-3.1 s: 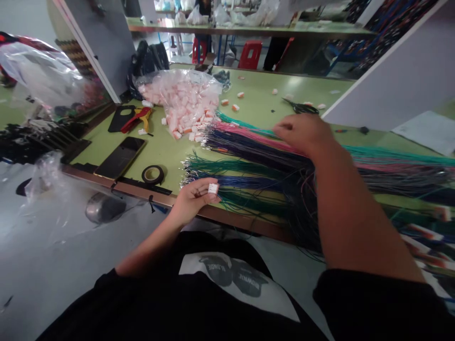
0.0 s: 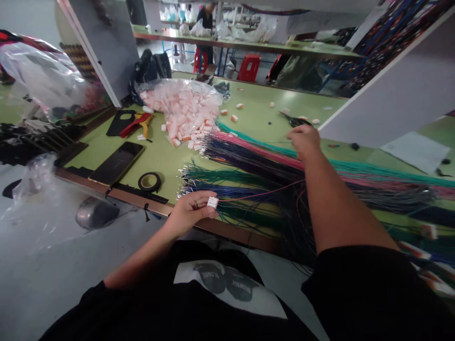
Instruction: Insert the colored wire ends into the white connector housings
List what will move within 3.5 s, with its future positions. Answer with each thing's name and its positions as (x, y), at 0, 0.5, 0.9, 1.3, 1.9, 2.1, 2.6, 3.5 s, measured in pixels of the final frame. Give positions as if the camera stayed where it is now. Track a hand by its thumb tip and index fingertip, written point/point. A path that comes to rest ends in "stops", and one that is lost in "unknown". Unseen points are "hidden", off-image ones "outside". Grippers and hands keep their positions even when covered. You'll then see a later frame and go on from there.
white connector housing: (213, 203) (211, 198) (209, 195) (209, 195) (210, 197) (210, 198) (212, 200) (222, 189)
teal wire: (288, 138) (307, 123) (235, 186) (284, 185) (281, 190) (280, 191) (275, 192) (286, 191)
left hand: (220, 210)/(216, 197) (218, 205)/(213, 192) (214, 201)/(210, 188) (215, 202)/(210, 190) (217, 204)/(211, 193) (217, 204)/(211, 193) (221, 205)/(213, 195) (225, 198)/(225, 181)
right hand: (284, 133)/(277, 139) (309, 122)/(300, 125) (236, 195)/(229, 186) (229, 189)/(225, 193) (228, 192)/(224, 195) (227, 192)/(223, 197) (224, 195)/(221, 204) (220, 202)/(219, 187)

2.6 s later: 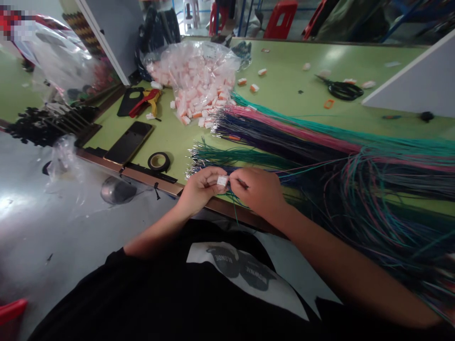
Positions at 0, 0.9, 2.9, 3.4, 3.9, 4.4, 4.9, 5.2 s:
white connector housing: (223, 181) (234, 169) (296, 121) (270, 122) (300, 124) (309, 133) (309, 134) (314, 135)
black tape roll: (159, 162) (159, 162) (159, 162) (155, 150) (323, 158) (288, 159) (291, 159) (292, 164)
teal wire: (299, 173) (315, 172) hidden hidden hidden hidden hidden hidden
left hand: (232, 187)/(224, 176) (236, 179)/(237, 160) (274, 145)/(276, 147) (267, 143)/(261, 145) (277, 153)/(273, 149) (271, 158)/(277, 158) (277, 155)/(276, 159) (283, 155)/(280, 159)
right hand: (237, 177)/(233, 186) (231, 184)/(231, 168) (215, 135)/(208, 131) (168, 153)/(164, 153) (322, 166)/(308, 149) (292, 168)/(285, 167) (289, 166)/(283, 163) (285, 156)/(275, 149)

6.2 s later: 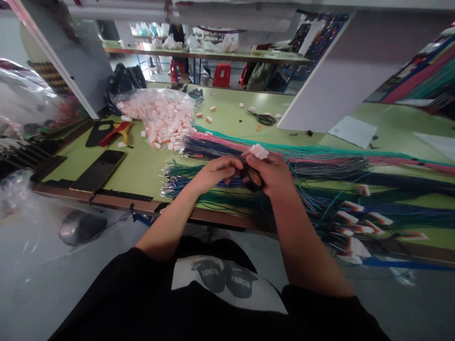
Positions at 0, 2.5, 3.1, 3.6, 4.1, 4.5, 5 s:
white connector housing: (259, 152) (217, 132) (350, 156) hidden hidden hidden hidden
black tape roll: (252, 176) (137, 173) stops
left hand: (241, 170)/(238, 169) (214, 145)/(212, 151) (304, 166)/(300, 174) (295, 229)/(287, 204) (194, 165)/(201, 163) (164, 147)/(169, 148) (173, 147)/(176, 146)
right hand: (243, 155)/(244, 157) (211, 133)/(202, 104) (329, 154)/(324, 142) unknown

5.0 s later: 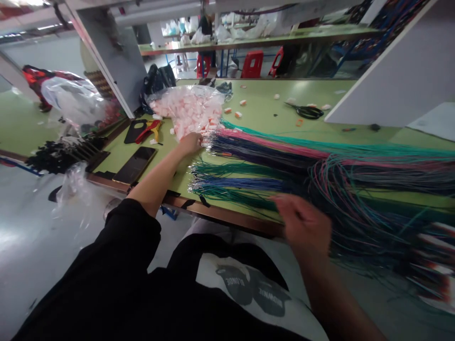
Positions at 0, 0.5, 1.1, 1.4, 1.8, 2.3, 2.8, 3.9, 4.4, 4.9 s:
white connector housing: hidden hidden (193, 141) (187, 157) (198, 188) (202, 190) (205, 192) (208, 206) (198, 214) (198, 210)
green wire: hidden hidden hidden (257, 214) (219, 207) (218, 198) (218, 201) (214, 212) (226, 221) (222, 218)
left hand: (200, 146)/(202, 145) (201, 150)/(202, 141) (188, 149)/(194, 142) (188, 164)/(194, 153) (204, 197)/(201, 182) (205, 194)/(207, 184) (210, 198)/(211, 187) (211, 211)/(210, 203) (199, 220)/(203, 211) (200, 216)/(202, 207)
right hand: (273, 194)/(264, 198) (254, 211)/(252, 226) (254, 218)/(250, 225) (262, 211)/(261, 226) (229, 210)/(214, 205) (224, 198)/(221, 204) (224, 203)/(225, 213) (218, 213)/(217, 223) (241, 179)/(237, 184) (243, 177)/(241, 180)

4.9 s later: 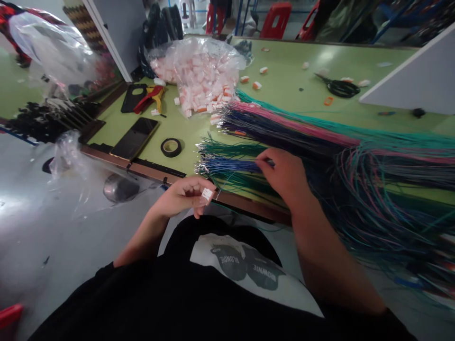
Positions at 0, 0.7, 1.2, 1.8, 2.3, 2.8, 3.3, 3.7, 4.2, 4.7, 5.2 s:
white connector housing: (208, 194) (209, 183) (216, 179) (219, 179) (222, 182) (223, 186) (223, 183) (220, 179) (221, 180) (221, 181) (224, 182)
blue wire: (256, 161) (237, 169) (233, 184) (231, 186) (231, 187) hidden hidden hidden hidden hidden hidden
green wire: hidden hidden hidden hidden hidden hidden (275, 142) (231, 177) (239, 184) (237, 184) (232, 187)
left hand: (210, 201)/(212, 192) (214, 187)/(214, 177) (222, 183)/(220, 172) (227, 185)/(224, 174) (226, 188)/(225, 177) (227, 193)/(226, 184) (228, 189)/(227, 179) (226, 184)/(223, 174) (226, 186)/(224, 176) (227, 186)/(224, 178) (231, 189)/(227, 179)
right hand: (259, 161)/(256, 164) (244, 169)/(236, 172) (236, 182)/(238, 193) (238, 187)/(238, 196) (240, 179)/(238, 187) (272, 153)/(266, 156) (276, 144)/(276, 140) (235, 178)/(231, 181) (248, 183)/(244, 191) (246, 182)/(243, 189) (239, 185)/(237, 197)

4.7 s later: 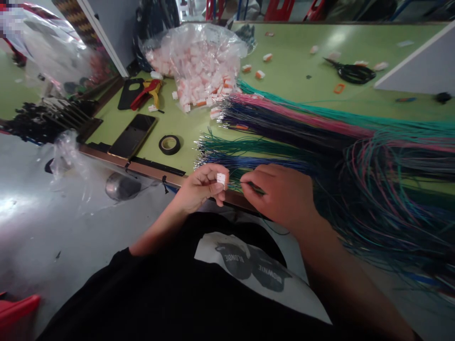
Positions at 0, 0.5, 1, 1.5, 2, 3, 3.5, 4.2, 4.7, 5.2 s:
white connector housing: (221, 179) (223, 180) (224, 183) (225, 183) (223, 180) (223, 178) (224, 180) (213, 169) stops
black wire: hidden hidden (283, 131) (322, 95) (237, 167) (238, 182) (232, 185) hidden hidden hidden
black wire: hidden hidden hidden hidden hidden hidden hidden hidden (286, 119) (334, 88)
left hand: (227, 185)/(224, 176) (231, 187)/(227, 177) (229, 191)/(227, 181) (230, 190)/(228, 180) (229, 186)/(227, 175) (229, 185)/(225, 176) (231, 186)/(229, 176) (222, 175)/(217, 168) (221, 170)/(215, 164) (221, 170)/(215, 162)
right hand: (247, 180)/(244, 187) (240, 183)/(239, 195) (281, 137)/(273, 143) (315, 120)/(311, 116) (241, 172)/(234, 169) (247, 179)/(247, 190) (237, 183)/(236, 194) (290, 126)/(285, 132) (290, 121)/(287, 123) (331, 107)/(326, 119)

